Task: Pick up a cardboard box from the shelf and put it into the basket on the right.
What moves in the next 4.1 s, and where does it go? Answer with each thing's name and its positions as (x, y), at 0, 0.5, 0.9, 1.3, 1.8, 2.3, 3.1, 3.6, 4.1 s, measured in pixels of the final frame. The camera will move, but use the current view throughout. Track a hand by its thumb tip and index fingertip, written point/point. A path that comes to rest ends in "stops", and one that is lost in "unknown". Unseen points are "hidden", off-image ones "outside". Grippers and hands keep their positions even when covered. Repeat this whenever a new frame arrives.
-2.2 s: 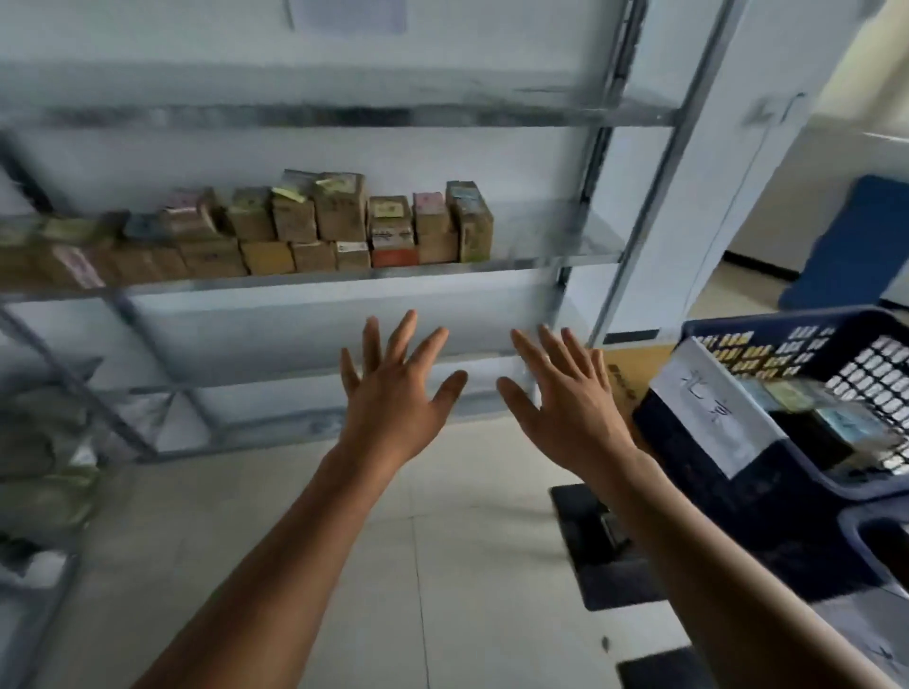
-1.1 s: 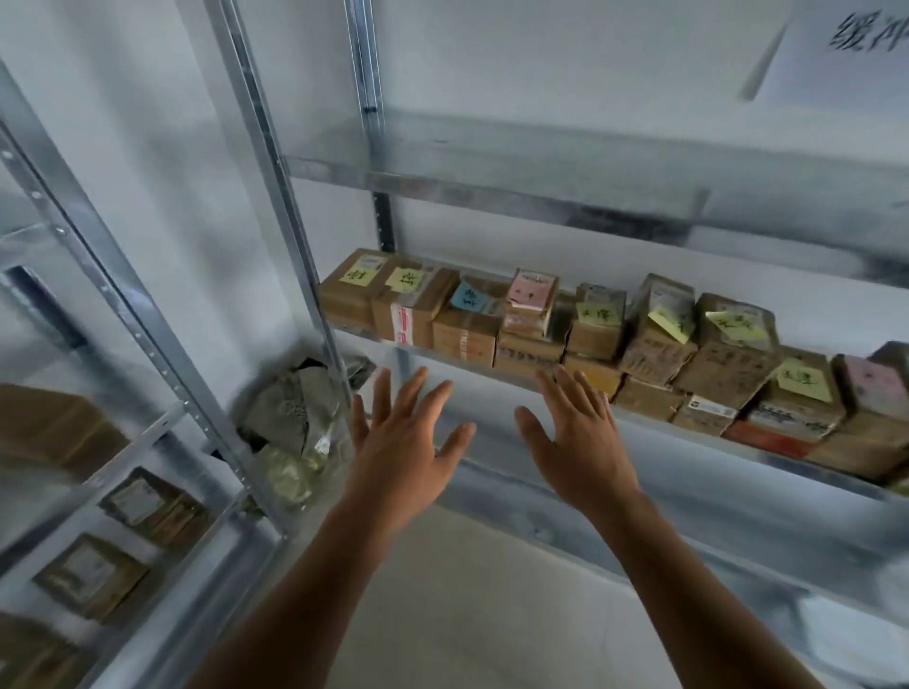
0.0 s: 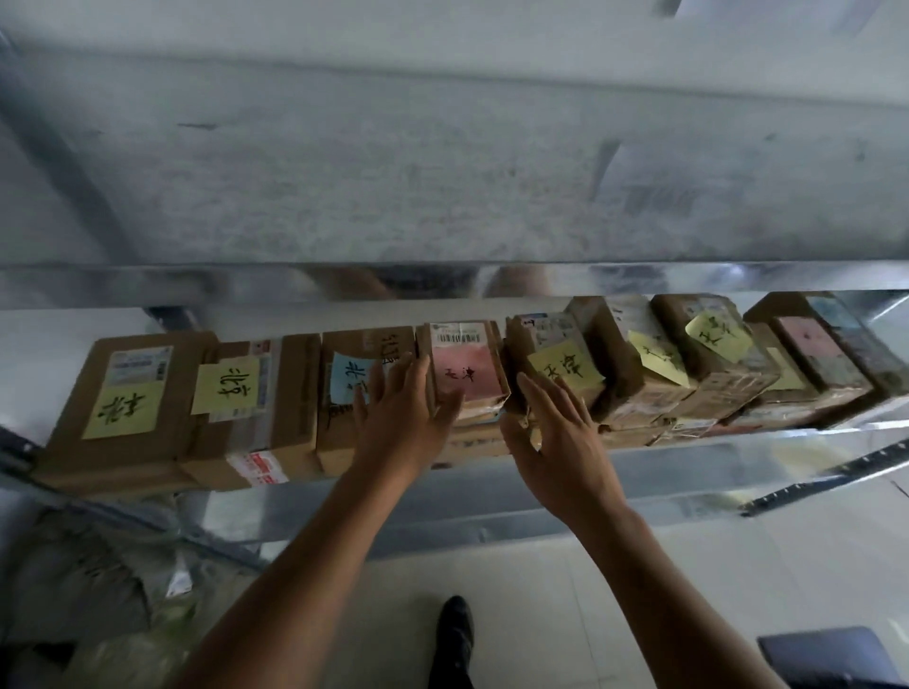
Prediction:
small cardboard box with pink note: (463, 365) (455, 371) (498, 402) outside hidden hidden hidden hidden hidden
left hand: (461, 384)/(428, 352) (447, 385)/(444, 353) (468, 420)/(472, 371) outside/(805, 624) unknown
right hand: (506, 413)/(522, 372) (471, 379)/(488, 343) (506, 432)/(541, 397) outside unknown

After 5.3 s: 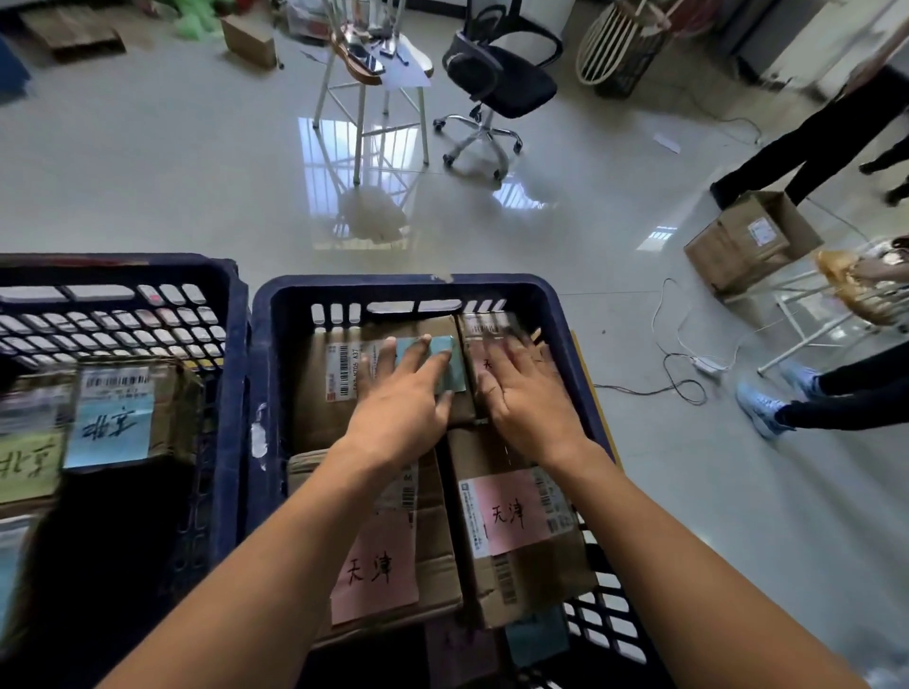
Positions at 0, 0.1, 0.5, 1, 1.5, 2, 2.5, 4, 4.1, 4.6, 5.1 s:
left hand: (451, 385)/(446, 339) (448, 385)/(443, 341) (452, 386)/(446, 340) (490, 567)/(457, 471) unknown
right hand: (481, 367)/(484, 325) (478, 370)/(482, 331) (481, 377)/(493, 329) (562, 547)/(548, 428) unknown

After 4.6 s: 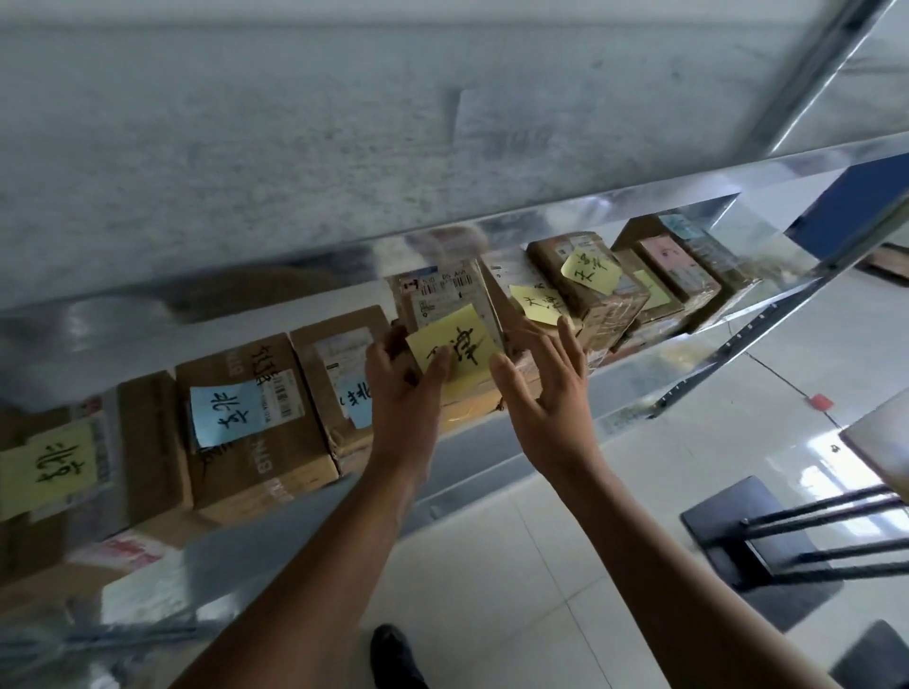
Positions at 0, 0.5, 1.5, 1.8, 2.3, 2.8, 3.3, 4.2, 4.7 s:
small cardboard box with yellow note: (450, 330) (701, 485) outside outside outside outside outside outside outside
left hand: (450, 350)/(419, 330) (707, 525)/(648, 430) outside outside outside outside outside outside outside
right hand: (499, 353)/(499, 334) (767, 520)/(749, 467) outside outside outside outside outside outside outside

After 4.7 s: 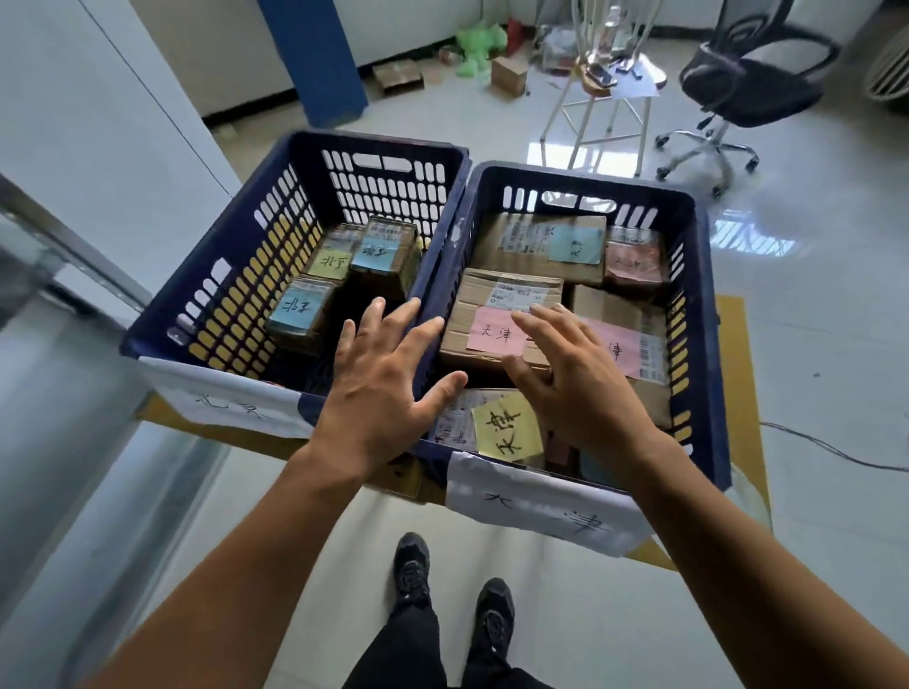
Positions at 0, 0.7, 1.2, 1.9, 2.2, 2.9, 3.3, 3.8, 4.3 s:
left hand: (459, 373)/(439, 313) outside outside outside outside outside outside unknown
right hand: (507, 357)/(516, 310) outside outside outside outside outside outside unknown

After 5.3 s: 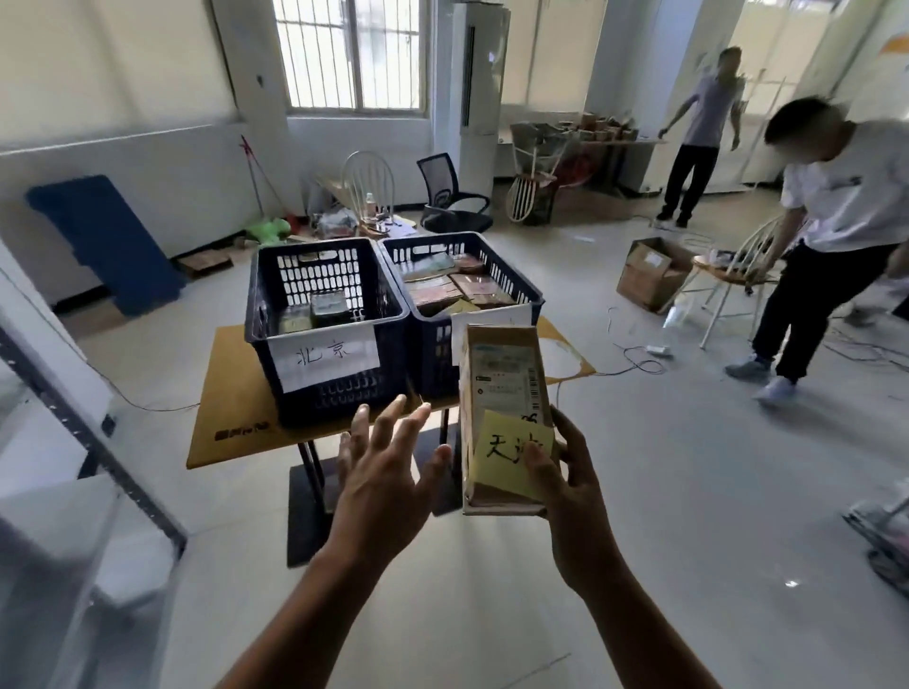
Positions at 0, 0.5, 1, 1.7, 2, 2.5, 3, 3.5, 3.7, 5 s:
long cardboard box with yellow note: (506, 419) (534, 319) (502, 262) (474, 247) (466, 243) (468, 242) (472, 248) stops
left hand: (442, 451)/(426, 404) (508, 325)/(486, 303) (473, 260)/(463, 242) (458, 239)/(447, 227) (455, 241)/(444, 232) (452, 246)/(442, 237) (449, 234)/(439, 221) (439, 237)/(416, 228) (409, 269)/(384, 257) outside
right hand: (529, 452)/(544, 410) (560, 320)/(564, 301) (513, 249)/(519, 239) (485, 232)/(486, 227) (477, 225)/(485, 218) (461, 238)/(465, 232) (465, 229)/(467, 223) (456, 230)/(438, 224) (432, 250)/(406, 245) outside

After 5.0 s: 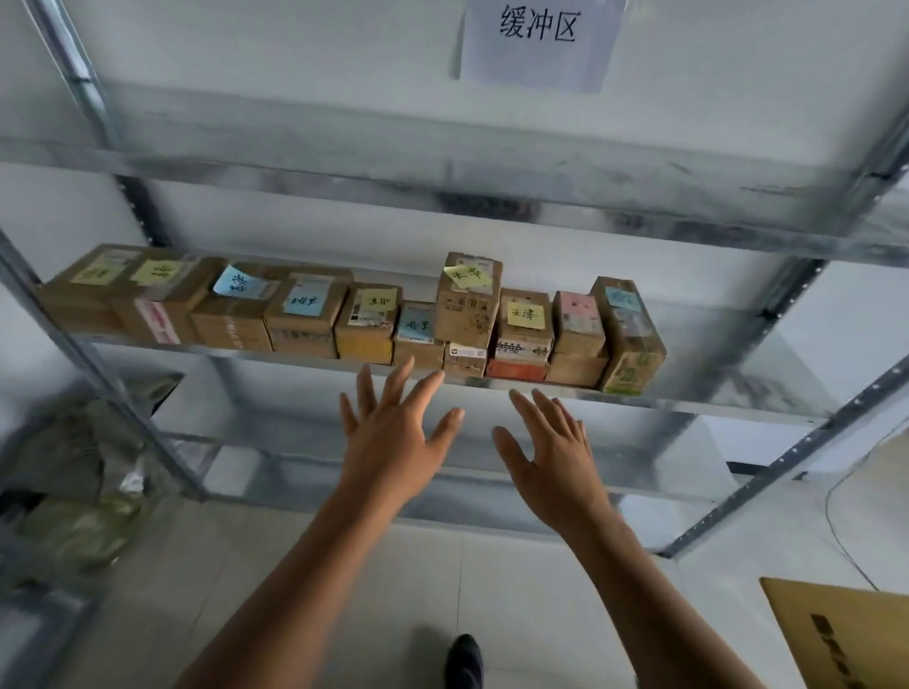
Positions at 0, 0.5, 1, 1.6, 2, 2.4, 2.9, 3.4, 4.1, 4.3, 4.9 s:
wide cardboard box with tilted yellow note: (467, 298) (467, 298) (472, 291) (475, 288) (529, 318) (688, 565) outside hidden hidden hidden hidden
left hand: (459, 408)/(438, 364) (463, 306)/(449, 282) (463, 274)/(444, 252) (456, 273)/(452, 264) (502, 307)/(500, 283) (647, 541)/(671, 457) outside outside unknown
right hand: (498, 426)/(513, 386) (500, 323)/(506, 312) (491, 287)/(506, 286) (479, 281)/(499, 280) (530, 324)/(561, 324) (671, 599)/(772, 614) unknown

